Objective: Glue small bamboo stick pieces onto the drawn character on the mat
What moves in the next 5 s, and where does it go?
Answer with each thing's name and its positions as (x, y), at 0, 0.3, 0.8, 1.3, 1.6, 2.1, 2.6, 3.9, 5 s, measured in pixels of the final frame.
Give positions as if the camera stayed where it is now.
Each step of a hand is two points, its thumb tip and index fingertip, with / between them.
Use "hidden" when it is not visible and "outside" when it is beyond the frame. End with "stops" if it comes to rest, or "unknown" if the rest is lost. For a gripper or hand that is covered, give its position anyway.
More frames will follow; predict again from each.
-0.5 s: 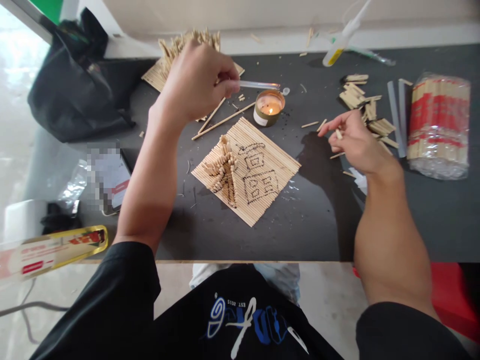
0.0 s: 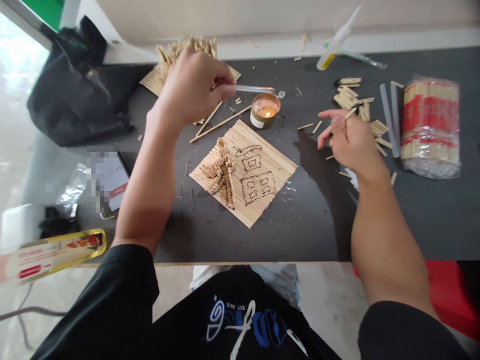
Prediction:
translucent hot glue stick: (250, 89) (250, 89) (249, 86) (249, 84) (249, 85) (255, 46) (268, 48) (274, 82) (270, 90)
short bamboo stick piece: (349, 114) (324, 117) (332, 140) (327, 119) (319, 131) (296, 132) (295, 125) (280, 118) (272, 121)
left hand: (233, 91)/(236, 97) (230, 92)/(234, 94) (229, 88)/(234, 92) (229, 87)/(233, 92) (227, 88)/(232, 94) (224, 90)/(239, 83) (243, 90)/(251, 87) (263, 114)/(255, 122) (259, 116)/(252, 130)
right hand: (336, 115)/(319, 120) (325, 123)/(318, 115) (317, 134)/(336, 145) (327, 124)/(330, 131) (319, 132)/(320, 126) (298, 128)/(297, 134) (302, 119)/(304, 140) (311, 117)/(291, 136) (295, 133)/(289, 127)

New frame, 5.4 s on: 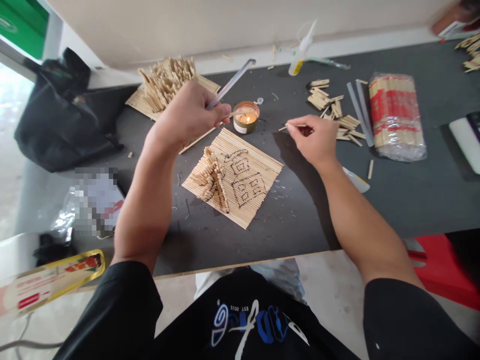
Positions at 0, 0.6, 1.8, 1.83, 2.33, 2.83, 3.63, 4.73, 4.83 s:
translucent hot glue stick: (230, 84) (236, 92) (233, 115) (233, 115) (233, 115) (233, 114) stops
short bamboo stick piece: (235, 114) (241, 115) (274, 109) (274, 109) (269, 111) (269, 108) (266, 108) (259, 110) (259, 110)
left hand: (240, 109)/(227, 127) (240, 112)/(231, 128) (227, 112)/(230, 114) (228, 112)/(231, 114) (228, 115)/(234, 113) (228, 115)/(233, 113) (228, 110)/(233, 104) (230, 111)/(233, 107) (231, 111)/(235, 107)
right hand: (288, 126)/(286, 125) (245, 123)/(242, 116) (280, 108)/(285, 100) (280, 108)/(284, 101) (274, 110)/(279, 106) (277, 108)/(282, 105) (274, 108)/(274, 105) (269, 109)/(271, 106) (269, 108)/(270, 106)

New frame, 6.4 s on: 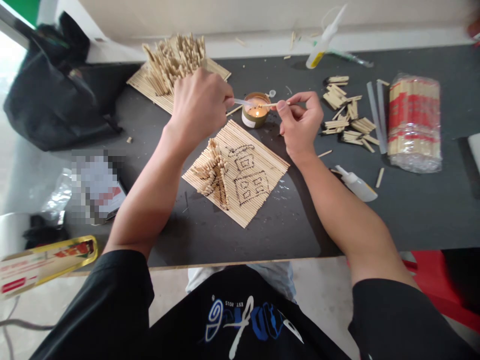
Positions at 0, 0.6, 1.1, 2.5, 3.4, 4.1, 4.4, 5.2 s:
translucent hot glue stick: (241, 102) (243, 102) (249, 90) (238, 101) (239, 103) (239, 106) (237, 105) (241, 93)
short bamboo stick piece: (269, 105) (270, 102) (279, 97) (269, 101) (268, 109) (268, 111) (267, 110) (280, 96)
left hand: (234, 100)/(239, 101) (237, 101)/(248, 102) (239, 92)/(246, 94) (239, 103)/(242, 97) (231, 101)/(243, 99) (237, 104)/(245, 107) (235, 104)/(246, 107) (231, 94)/(241, 91)
right hand: (287, 102)/(287, 104) (286, 100)/(291, 102) (286, 98)/(288, 103) (282, 101)/(283, 104) (276, 112)/(271, 111) (274, 112)/(270, 112) (276, 111)/(271, 112) (293, 100)/(290, 98)

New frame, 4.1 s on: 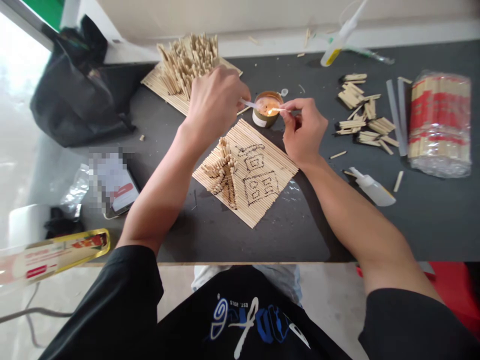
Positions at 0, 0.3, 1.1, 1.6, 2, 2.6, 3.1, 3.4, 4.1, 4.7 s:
translucent hot glue stick: (250, 104) (249, 104) (253, 91) (236, 84) (206, 110) (214, 124) stops
short bamboo stick piece: (279, 110) (278, 108) (293, 94) (289, 99) (239, 162) (219, 179) (219, 183) stops
left hand: (249, 102)/(256, 106) (247, 103)/(257, 106) (243, 92)/(253, 89) (231, 95)/(229, 103) (196, 125)/(199, 120) (205, 133)/(212, 125) stops
right hand: (286, 111)/(281, 111) (288, 110)/(283, 110) (307, 99)/(303, 96) (302, 101)/(301, 100) (250, 153)/(244, 157) (220, 174)/(221, 177) (225, 177)/(223, 184) (226, 179)/(224, 185) (224, 181)/(222, 188) (222, 181)/(221, 186)

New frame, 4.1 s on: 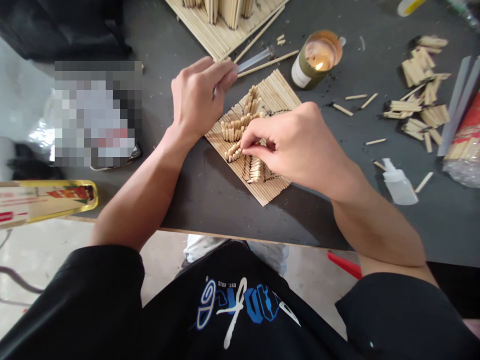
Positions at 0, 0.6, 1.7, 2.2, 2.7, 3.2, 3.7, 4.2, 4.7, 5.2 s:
left hand: (232, 77)/(247, 68) (235, 72)/(243, 70) (237, 72)/(239, 74) (235, 73)/(238, 74) (238, 72)/(241, 71) (238, 73)/(238, 73) (240, 79)/(240, 72) (238, 75)/(246, 69) stops

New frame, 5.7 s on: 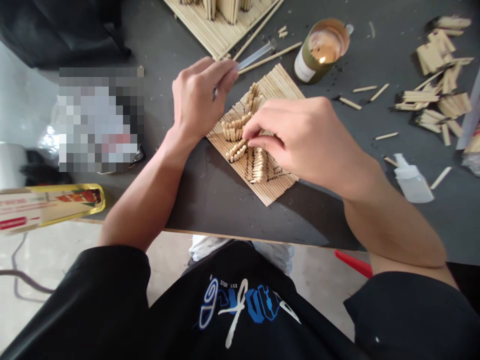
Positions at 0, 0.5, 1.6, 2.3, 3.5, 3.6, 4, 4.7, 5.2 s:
translucent hot glue stick: (252, 58) (247, 54) outside outside outside outside outside outside outside
short bamboo stick piece with dark tip: hidden hidden (358, 38) (350, 6) (340, 32) (345, 20) (357, 5) (344, 20) (339, 1)
left hand: (239, 75)/(240, 68) (237, 77)/(232, 67) outside/(324, 12) (353, 2)/(326, 27) (319, 36)/(307, 63) (326, 23)/(305, 69) (341, 16)/(303, 45) (326, 20)/(297, 64) outside/(306, 44)
right hand: (258, 136)/(249, 142) (411, 65)/(414, 71) (352, 69)/(351, 58) (362, 17)/(337, 50) (362, 19)/(333, 76) (371, 16)/(334, 76) (368, 10)/(336, 49) (367, 19)/(325, 61) (389, 0)/(336, 31)

